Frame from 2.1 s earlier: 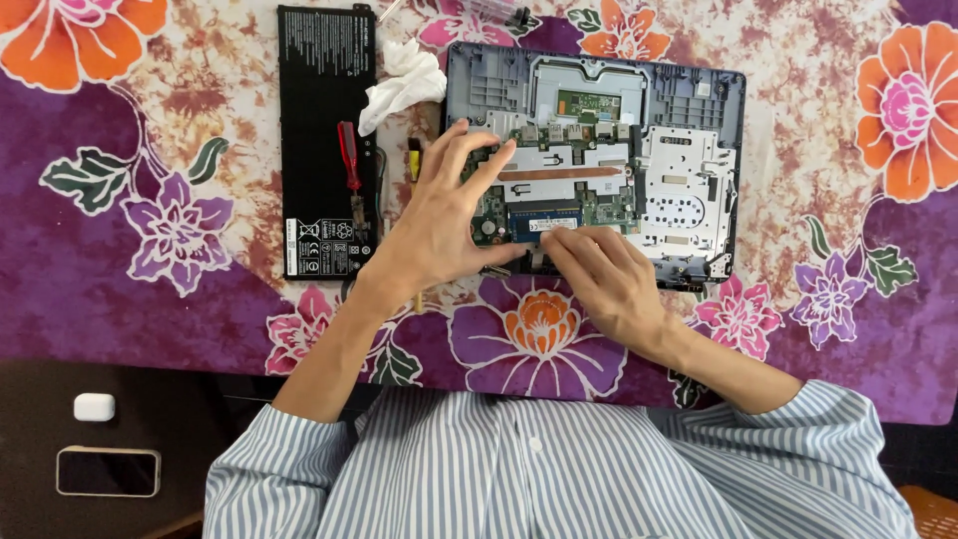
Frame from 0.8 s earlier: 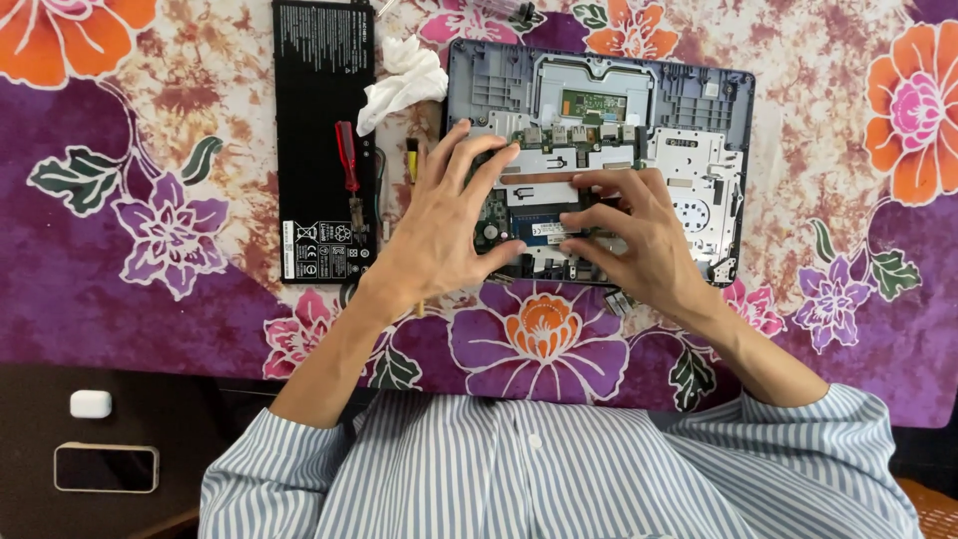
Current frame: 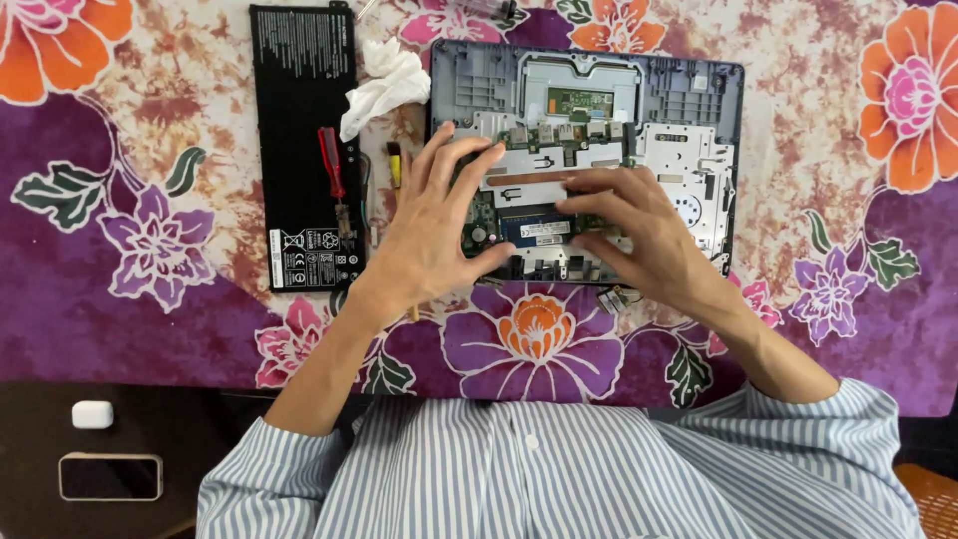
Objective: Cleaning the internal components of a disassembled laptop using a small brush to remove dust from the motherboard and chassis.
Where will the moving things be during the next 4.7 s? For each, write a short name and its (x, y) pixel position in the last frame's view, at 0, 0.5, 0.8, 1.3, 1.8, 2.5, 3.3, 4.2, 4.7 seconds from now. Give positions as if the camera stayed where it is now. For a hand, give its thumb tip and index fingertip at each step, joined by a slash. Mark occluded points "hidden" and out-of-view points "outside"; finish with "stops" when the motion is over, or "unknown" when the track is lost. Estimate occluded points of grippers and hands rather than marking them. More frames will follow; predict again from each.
small wooden-handled brush: (403, 228) (403, 228) (403, 228) (403, 228) (411, 234) (396, 239) (608, 192) (670, 262) (655, 291)
green laptop motherboard with copper heat pipe: (548, 187) (548, 187) (548, 187) (548, 187) (548, 187) (548, 187) (547, 189) (564, 216) (557, 214)
left hand: (514, 246)/(507, 151) (519, 246)/(507, 151) (527, 249)/(507, 150) (360, 202)/(354, 198) (417, 228)/(395, 219) (403, 233)/(396, 229) (505, 249)/(458, 149) (491, 211)/(504, 179) (466, 195)/(484, 169)
right hand: (568, 235)/(554, 212) (599, 237)/(571, 244) (594, 240)/(569, 237) (610, 208)/(604, 167) (515, 256)/(492, 244) (437, 336)/(424, 334) (633, 192)/(605, 184) (658, 263)/(626, 259) (675, 306)/(643, 281)

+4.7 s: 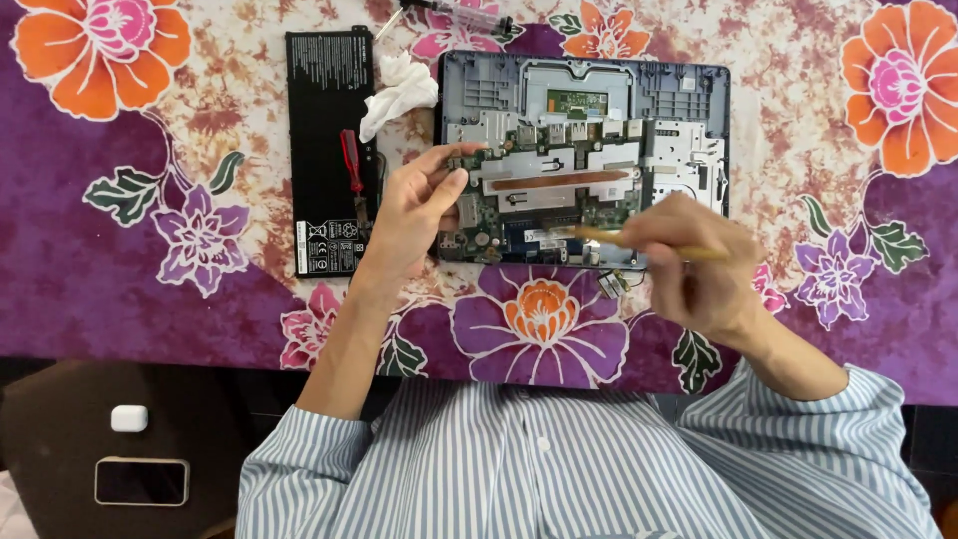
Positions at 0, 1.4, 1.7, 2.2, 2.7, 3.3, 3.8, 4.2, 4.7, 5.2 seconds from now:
small wooden-handled brush: (636, 241) (622, 241) (618, 225) (700, 174) (671, 207) (697, 196) (711, 174) (735, 165) (777, 142) (795, 97)
green laptop motherboard with copper heat pipe: (551, 192) (552, 203) (558, 195) (586, 138) (582, 161) (578, 161) (572, 160) (570, 156) (573, 158) (573, 167)
left hand: (466, 170)/(482, 147) (467, 181)/(485, 158) (468, 165)/(489, 144) (488, 108)/(508, 81) (486, 129)/(507, 108) (483, 129)/(503, 106) (481, 129)/(500, 106) (476, 127)/(492, 106) (477, 128)/(493, 105) (484, 132)/(500, 111)
right hand: (652, 249)/(625, 235) (637, 250)/(615, 240) (633, 225)/(616, 229) (693, 165)/(671, 179) (670, 205)/(644, 210) (683, 203)/(673, 198) (704, 173)/(687, 188) (736, 161)/(722, 170) (760, 142)/(750, 149) (791, 87)/(778, 98)

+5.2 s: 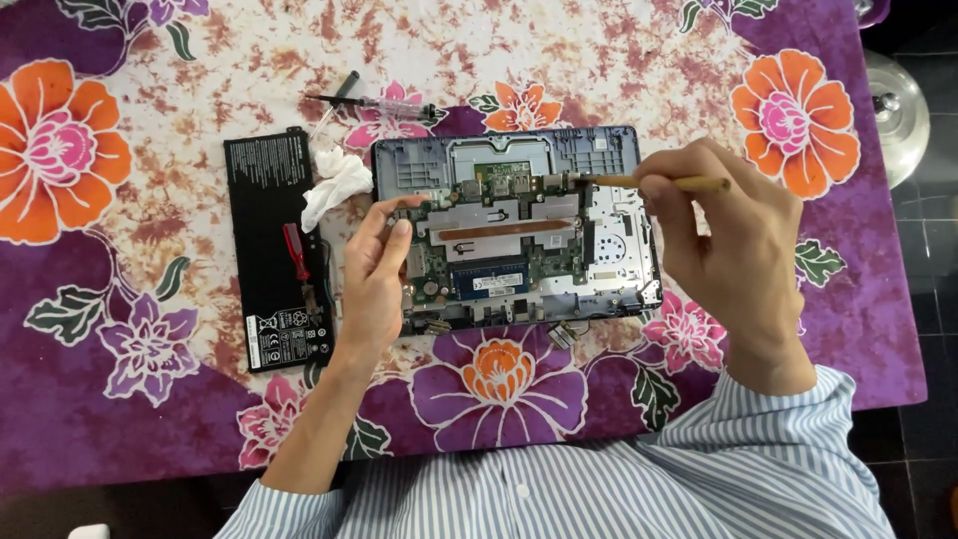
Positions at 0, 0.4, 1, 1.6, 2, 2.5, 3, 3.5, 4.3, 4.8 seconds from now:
small wooden-handled brush: (651, 183) (604, 178) (618, 174) (597, 218) (524, 266) (533, 269) (516, 295) (501, 327) (526, 296) (524, 294)
green laptop motherboard with copper heat pipe: (498, 238) (481, 235) (475, 238) (483, 242) (491, 249) (507, 254) (497, 244) (493, 240) (496, 246) (496, 253)
left hand: (408, 220)/(421, 199) (394, 217)/(412, 197) (379, 214)/(401, 196) (386, 218)/(408, 200) (400, 226)/(423, 212) (399, 228)/(423, 211) (396, 225)/(418, 208) (398, 230)/(420, 212) (405, 231)/(424, 214) (406, 229)/(426, 213)
right hand: (648, 173)/(643, 179) (585, 187)/(582, 180) (585, 172)/(585, 169) (572, 216)/(568, 224) (507, 267)/(490, 266) (514, 272)/(496, 268) (495, 304)/(482, 300) (490, 335)/(469, 334) (508, 304)/(489, 300) (505, 300)/(492, 297)

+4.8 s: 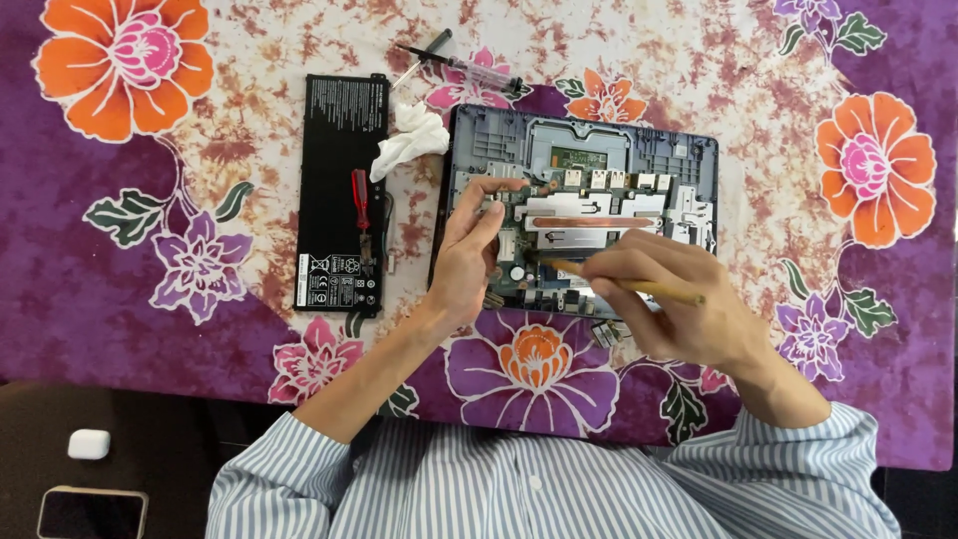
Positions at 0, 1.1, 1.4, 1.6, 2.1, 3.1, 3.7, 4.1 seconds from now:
small wooden-handled brush: (614, 279) (615, 260) (607, 265) (632, 245) (634, 239) (643, 246) (630, 274) (629, 271)
right hand: (592, 281)/(579, 275) (599, 261)/(585, 255) (593, 263)/(574, 256) (614, 244)/(600, 234) (616, 239)/(603, 231) (624, 243)/(607, 238) (616, 272)/(600, 268) (614, 273)/(595, 269)

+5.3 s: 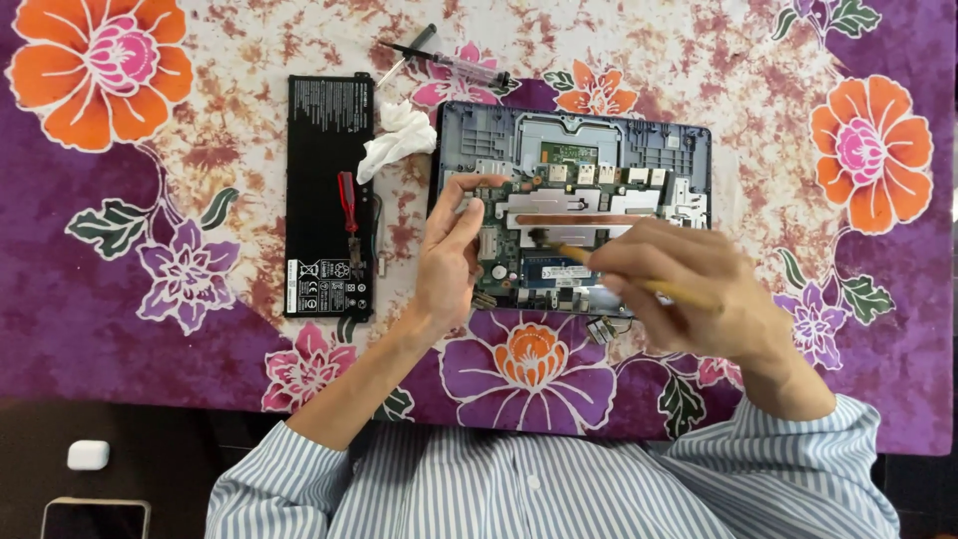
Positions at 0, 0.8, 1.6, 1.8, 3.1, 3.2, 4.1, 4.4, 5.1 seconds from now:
small wooden-handled brush: (623, 269) (678, 238) (662, 232) (647, 233) (670, 244) (677, 227) (700, 227) (705, 234) (744, 206)
right hand: (613, 277)/(598, 273) (654, 232)/(645, 230) (643, 230)/(631, 225) (635, 239)/(621, 227) (638, 242)/(638, 237) (650, 230)/(640, 220) (675, 218)/(665, 226) (664, 226)/(666, 229) (707, 196)/(707, 202)

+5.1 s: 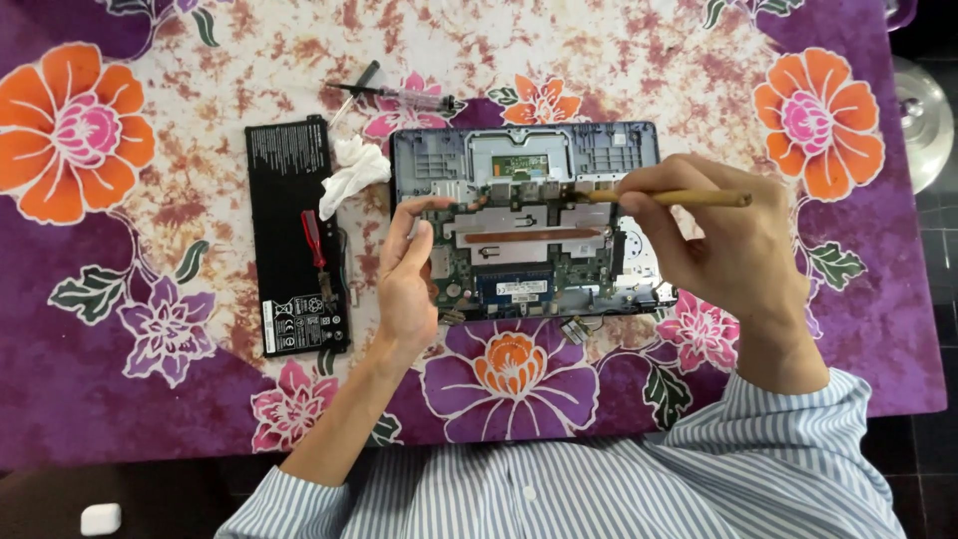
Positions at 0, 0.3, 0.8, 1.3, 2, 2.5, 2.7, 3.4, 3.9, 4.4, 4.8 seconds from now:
small wooden-handled brush: (659, 196) (665, 203) (639, 213) (647, 203) (651, 199) (676, 195) (659, 209) (675, 203) (658, 210) (642, 240) (599, 255)
green laptop motherboard with copper heat pipe: (525, 244) (520, 247) (508, 250) (502, 244) stops
left hand: (428, 223)/(446, 205) (421, 226)/(440, 207) (410, 237)/(429, 218) (401, 237)/(415, 217) (405, 238)/(423, 216) (401, 239)/(416, 219) stops
right hand: (623, 191)/(627, 197) (627, 205)/(620, 205) (621, 215)/(610, 210) (626, 204)/(614, 195) (618, 197)/(615, 199) (637, 190)/(641, 195) (633, 210)/(633, 215) (639, 200)/(637, 206) (629, 211)/(633, 219) (621, 239)/(606, 246) (571, 260)/(568, 252)

